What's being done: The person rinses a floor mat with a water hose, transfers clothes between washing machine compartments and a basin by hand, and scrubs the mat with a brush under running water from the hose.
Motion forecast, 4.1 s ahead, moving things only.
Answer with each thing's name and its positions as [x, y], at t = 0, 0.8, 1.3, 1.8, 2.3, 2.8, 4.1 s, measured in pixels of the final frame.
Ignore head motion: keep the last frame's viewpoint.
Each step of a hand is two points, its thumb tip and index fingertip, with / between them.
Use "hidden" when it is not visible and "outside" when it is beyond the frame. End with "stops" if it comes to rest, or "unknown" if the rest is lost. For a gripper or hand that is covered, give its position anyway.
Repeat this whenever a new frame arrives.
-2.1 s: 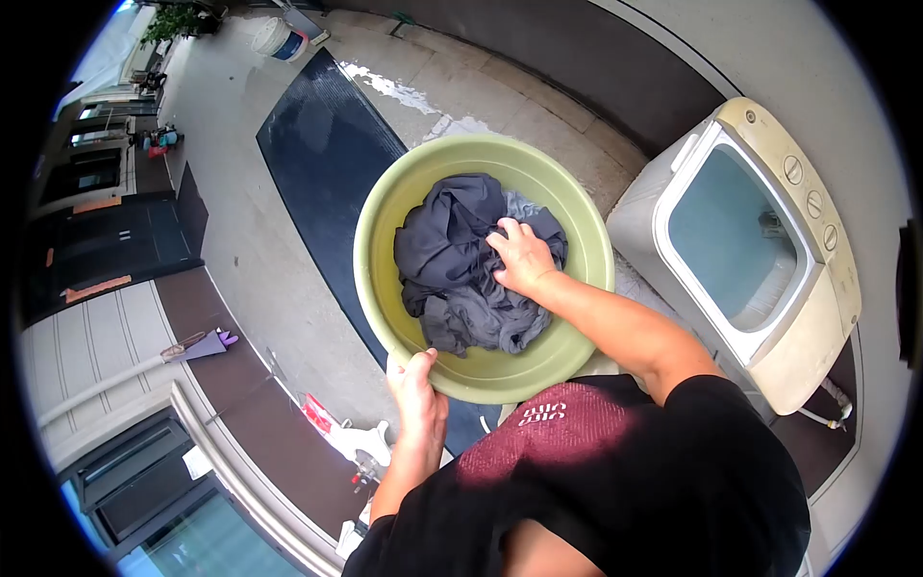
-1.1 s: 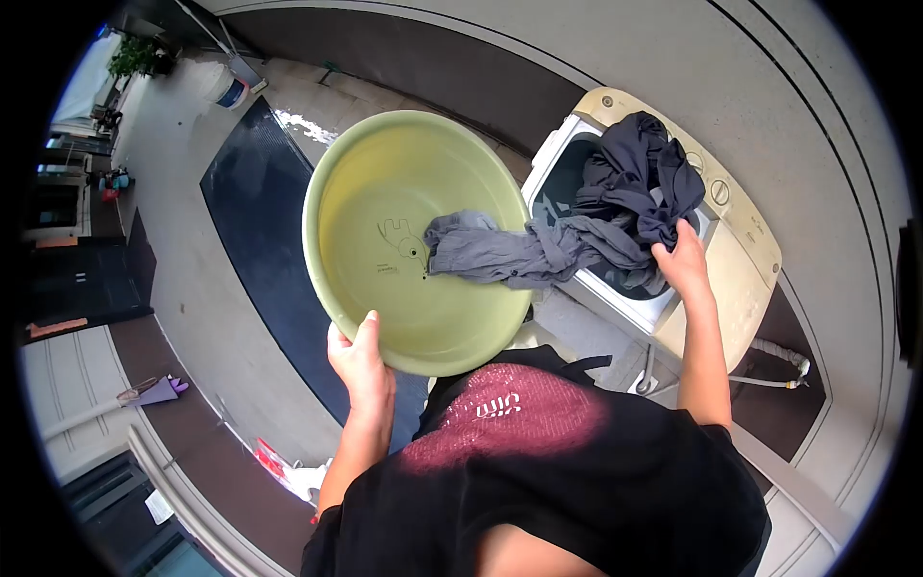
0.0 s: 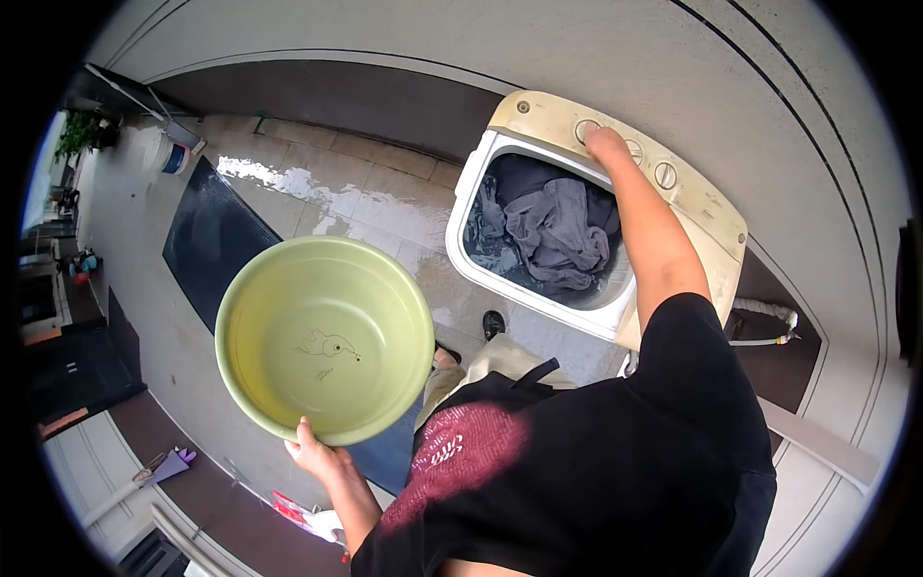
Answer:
green plastic basin: [325, 340] [378, 357] [432, 391] [554, 464] [613, 547] [615, 562] [620, 564]
left hand: [302, 420]/[292, 413] [329, 402]/[341, 395] [373, 387]/[396, 385] [504, 447]/[512, 450] [492, 492]/[485, 482] [465, 524]/[456, 516] [503, 386]/[501, 384]
right hand: [589, 127]/[594, 142] [601, 176]/[578, 188] [568, 433]/[568, 434] [554, 482]/[530, 475] [582, 564]/[581, 559] [601, 568]/[603, 560] [618, 489]/[618, 484]

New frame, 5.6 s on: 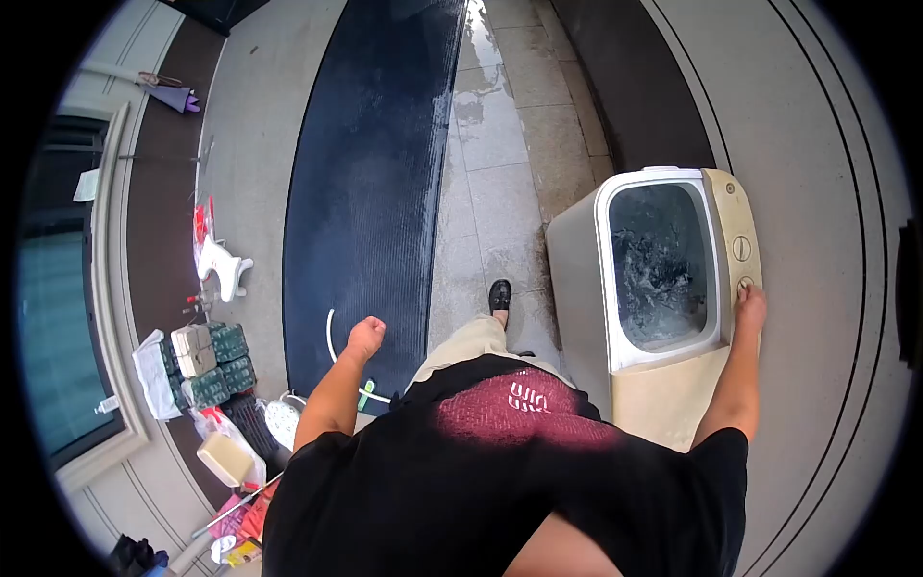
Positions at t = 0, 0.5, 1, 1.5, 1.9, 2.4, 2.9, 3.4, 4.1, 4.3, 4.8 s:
white water hose: [346, 378] [346, 378] [346, 378] [346, 378] [346, 378] [346, 378] [346, 378] [346, 378] [342, 359] [334, 362] [332, 389]
green scrub brush: [365, 394] [365, 394] [365, 394] [365, 394] [365, 394] [365, 394] [365, 394] [365, 394] [371, 390] [355, 395] [330, 380]
cream wash selector knob: [746, 288] [744, 289] [726, 317] hidden hidden hidden hidden hidden hidden hidden hidden
left hand: [381, 326]/[379, 329] [423, 384]/[422, 386] [430, 463]/[434, 457] [352, 521]/[357, 520] [317, 495]/[321, 491] [258, 465]/[260, 461] [190, 422]/[198, 426] [272, 344]/[274, 347] [328, 322]/[324, 318] [316, 328]/[313, 322] [319, 360]/[317, 354]
right hand: [744, 289]/[747, 287] [744, 281]/[749, 287] [676, 279]/[680, 265] [449, 442]/[451, 433] [396, 442]/[399, 434] [298, 414]/[316, 419] [250, 452]/[259, 466] [317, 437]/[316, 438] [368, 392]/[378, 398] [353, 401]/[362, 405] [332, 395]/[336, 383]

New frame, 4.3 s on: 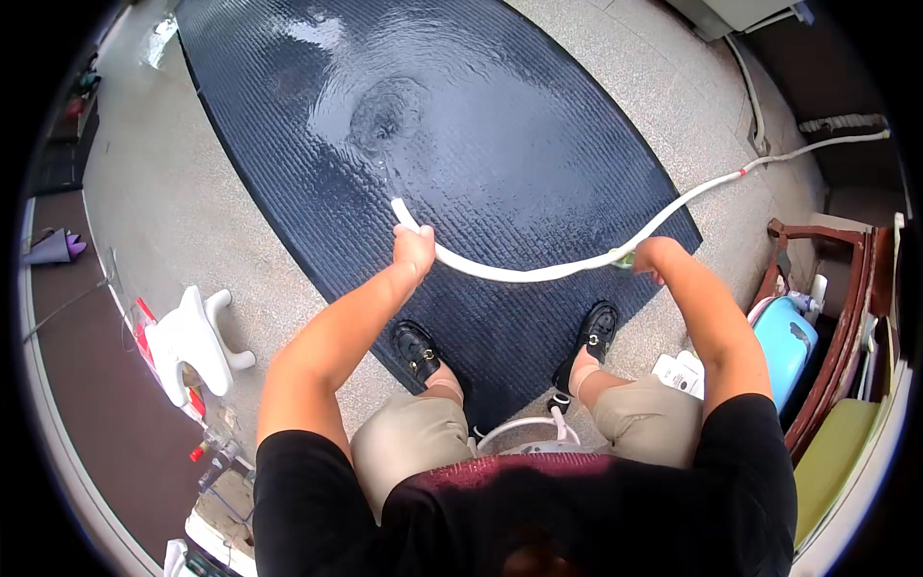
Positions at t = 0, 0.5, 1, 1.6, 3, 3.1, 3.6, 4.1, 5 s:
white water hose: [512, 276] [539, 354] [514, 340] [528, 348] [535, 359] [537, 353] [534, 352] [537, 351] [528, 328]
green scrub brush: [625, 260] [557, 282] [454, 193] [441, 169] [432, 175] [417, 140] [449, 149] [513, 201] [443, 129]
left hand: [423, 227]/[407, 232] [476, 312]/[461, 309] [454, 281]/[438, 278] [457, 292]/[441, 283] [463, 289]/[448, 281] [464, 279]/[449, 272] [464, 272]/[450, 267] [473, 270]/[460, 255] [456, 251]/[441, 234]
right hand: [633, 277]/[646, 272] [592, 311]/[573, 275] [469, 214]/[469, 191] [454, 189]/[459, 168] [453, 198]/[452, 174] [435, 162]/[437, 143] [468, 169]/[469, 148] [535, 229]/[532, 202] [457, 146]/[462, 126]

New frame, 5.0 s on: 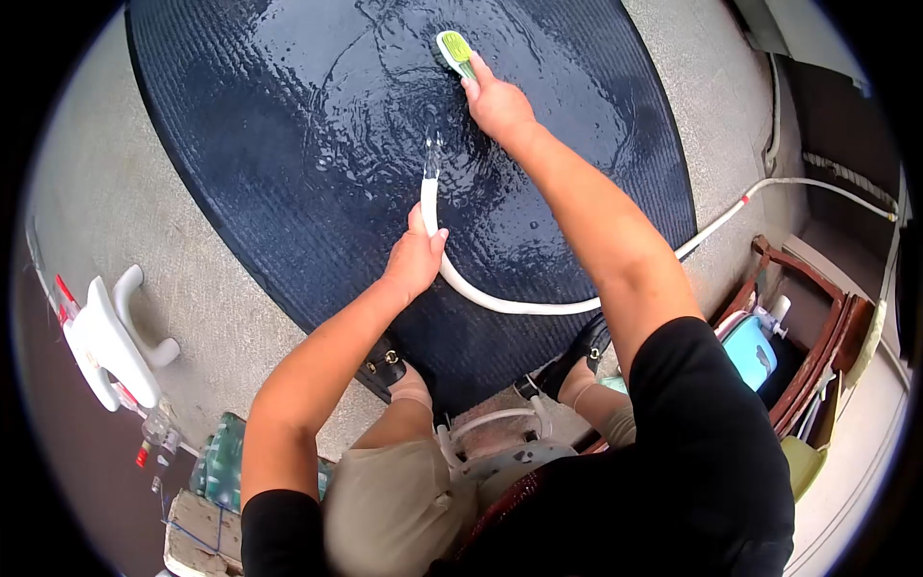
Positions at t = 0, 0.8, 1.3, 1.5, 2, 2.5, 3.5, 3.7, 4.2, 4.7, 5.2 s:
white water hose: [498, 304] [492, 323] [459, 317] [437, 317] [379, 287] [386, 282] [418, 310] [396, 318] [425, 304] [405, 295] [341, 262]
green scrub brush: [457, 56] [520, 181] [386, 126] [420, 256] [276, 210] [295, 175] [455, 284] [481, 336] [478, 222] [375, 233] [314, 208]
left hand: [443, 233]/[421, 203] [437, 271]/[414, 250] [383, 282]/[374, 277] [359, 280]/[362, 288] [297, 260]/[309, 264] [299, 257]/[312, 262] [276, 275]/[300, 279] [233, 296]/[273, 303] [268, 275]/[304, 287] [321, 235]/[328, 242] [267, 227]/[277, 237]
right hand: [467, 84]/[478, 56] [528, 217]/[536, 182] [406, 158]/[406, 124] [448, 282]/[427, 253] [305, 232]/[289, 206] [325, 198]/[310, 169] [459, 328]/[459, 280] [508, 408]/[517, 302] [507, 336]/[537, 200] [422, 253]/[396, 230] [362, 237]/[331, 221]

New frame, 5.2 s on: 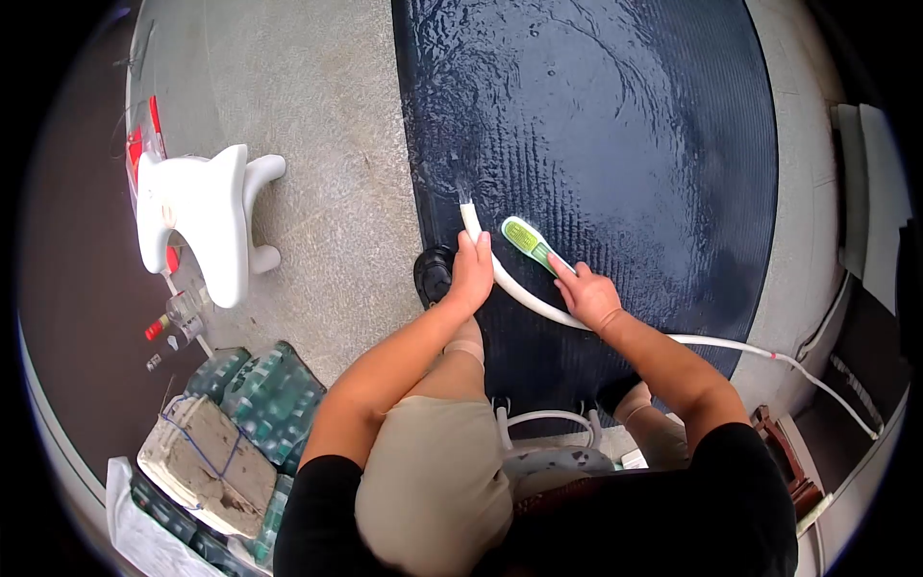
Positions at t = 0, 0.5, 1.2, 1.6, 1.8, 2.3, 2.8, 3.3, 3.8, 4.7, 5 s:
white water hose: [534, 303] [514, 272] [558, 325] [537, 275] [529, 273] [527, 272] [544, 304] [581, 356] [592, 362] [576, 307] [575, 273]
green scrub brush: [532, 247] [432, 119] [518, 158] [474, 96] [445, 82] [473, 118] [534, 197] [556, 158] [609, 171] [574, 126] [552, 151]
left hand: [483, 234]/[479, 243] [458, 203]/[456, 213] [517, 254]/[501, 258] [470, 202]/[461, 215] [468, 203]/[456, 212] [470, 202]/[455, 210] [490, 218]/[473, 223] [549, 281]/[530, 278] [570, 286]/[550, 277] [532, 229]/[515, 215] [532, 198]/[512, 190]
right hand: [558, 294]/[545, 269] [457, 131]/[446, 107] [558, 195]/[541, 167] [506, 134]/[497, 106] [480, 108]/[465, 85] [512, 149]/[494, 122] [561, 244]/[553, 208] [564, 204]/[571, 174] [607, 210]/[620, 184] [589, 175]/[589, 143] [568, 192]/[567, 157]

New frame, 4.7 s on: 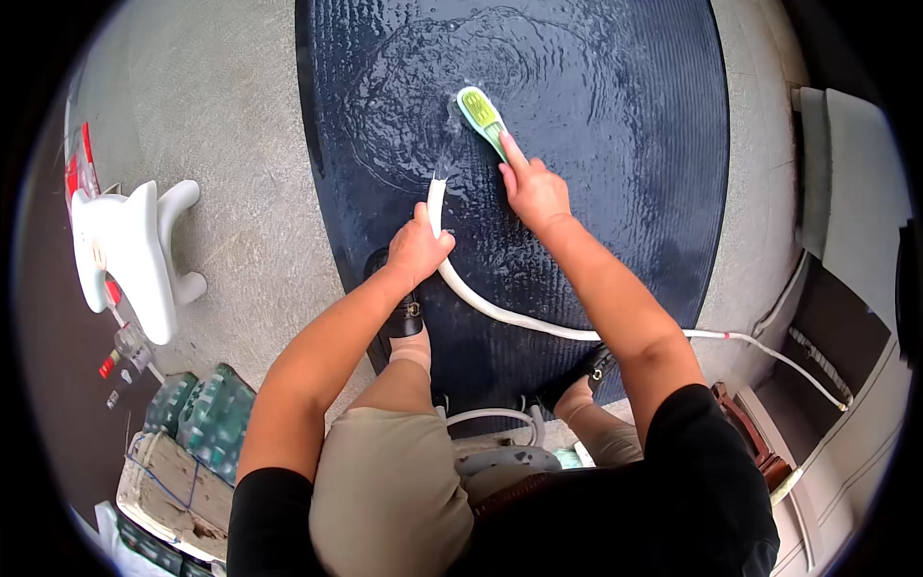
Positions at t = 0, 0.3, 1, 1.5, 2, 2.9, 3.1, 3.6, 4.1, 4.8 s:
white water hose: [498, 313] [493, 278] [516, 322] [528, 306] [543, 290] [538, 319] [534, 329] [535, 329] [535, 336] [524, 344]
green scrub brush: [485, 118] [460, 148] [502, 140] [506, 58] [531, 4] [571, 117] [583, 140] [593, 161] [606, 37] [554, 224]
left hand: [444, 234]/[426, 220] [441, 202]/[420, 194] [482, 241]/[463, 237] [494, 222]/[470, 219] [516, 194]/[492, 189] [511, 233]/[492, 224] [514, 254]/[496, 243] [517, 255]/[500, 243] [522, 268]/[511, 254] [490, 280]/[472, 269]
right hand: [504, 170]/[502, 136] [481, 192]/[477, 154] [522, 189]/[518, 152] [516, 110]/[523, 78] [539, 22]/[544, 4] [573, 169]/[583, 136] [588, 188]/[598, 156] [593, 210]/[606, 178] [608, 62]/[618, 41] [570, 268]/[570, 240]

